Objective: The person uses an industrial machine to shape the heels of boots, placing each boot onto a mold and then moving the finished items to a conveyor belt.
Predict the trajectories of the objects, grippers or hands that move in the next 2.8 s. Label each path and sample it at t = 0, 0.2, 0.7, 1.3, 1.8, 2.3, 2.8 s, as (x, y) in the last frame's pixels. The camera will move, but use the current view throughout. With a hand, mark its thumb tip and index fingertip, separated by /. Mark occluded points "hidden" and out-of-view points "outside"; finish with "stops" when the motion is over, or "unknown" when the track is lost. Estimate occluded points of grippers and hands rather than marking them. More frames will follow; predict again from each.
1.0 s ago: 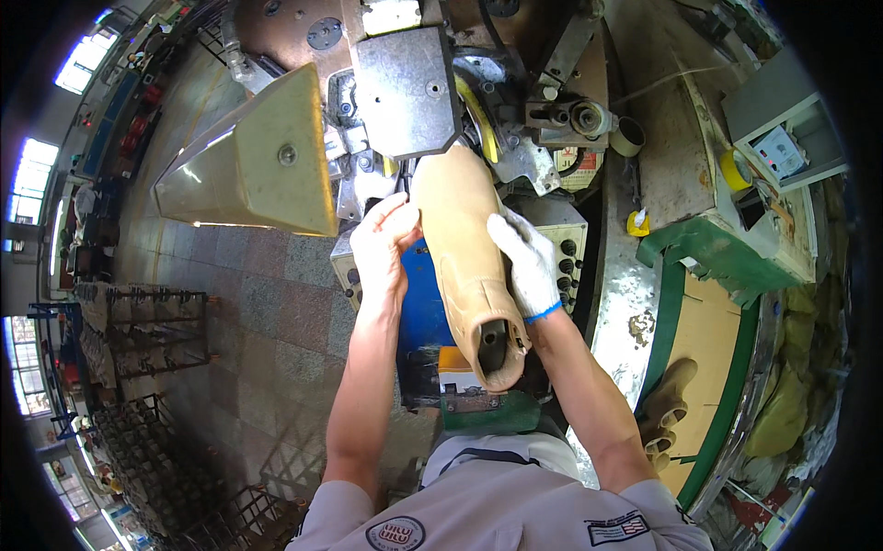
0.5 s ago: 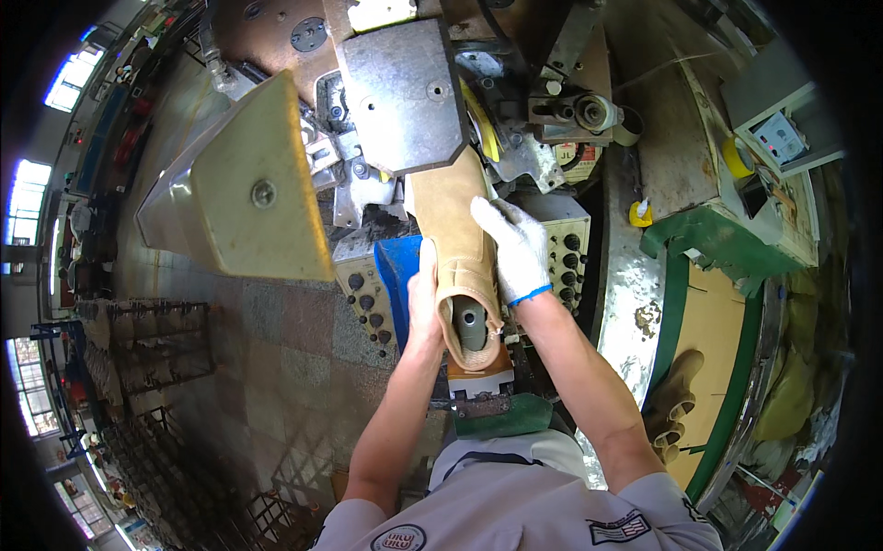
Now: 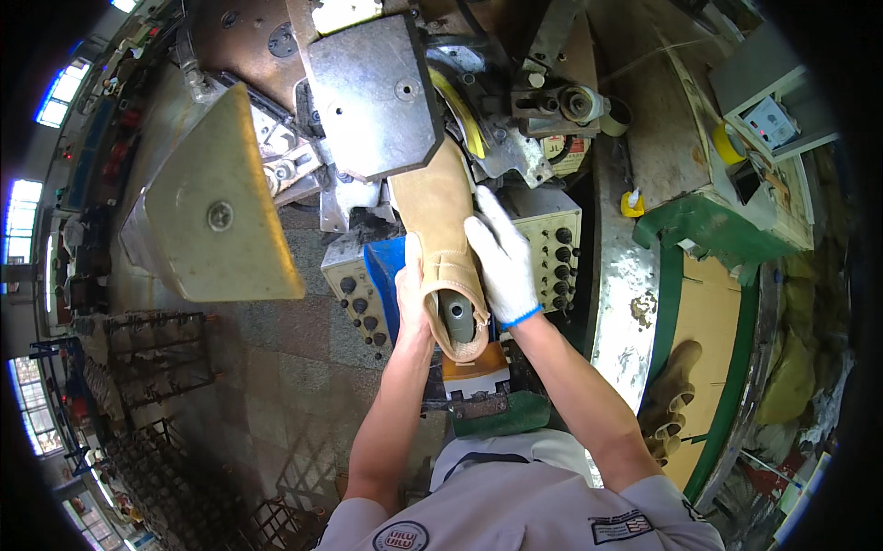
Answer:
tan suede boot on a last: (441, 241) (441, 237) (442, 241) (431, 258) (437, 256) (424, 260) (441, 237)
black smartphone: (744, 182) (744, 182) (744, 182) (744, 182) (744, 182) (765, 243) (743, 347)
left hand: (407, 248)/(430, 237) (408, 242)/(437, 238) (411, 245)/(441, 249) (376, 294)/(388, 268) (452, 305)/(412, 271) (447, 297)/(410, 273) (465, 295)/(426, 281)
right hand: (469, 222)/(476, 193) (471, 216)/(466, 197) (473, 227)/(460, 229) (599, 275)/(585, 268) (736, 202)/(725, 210) (750, 269)/(739, 251) (758, 363)/(734, 325)

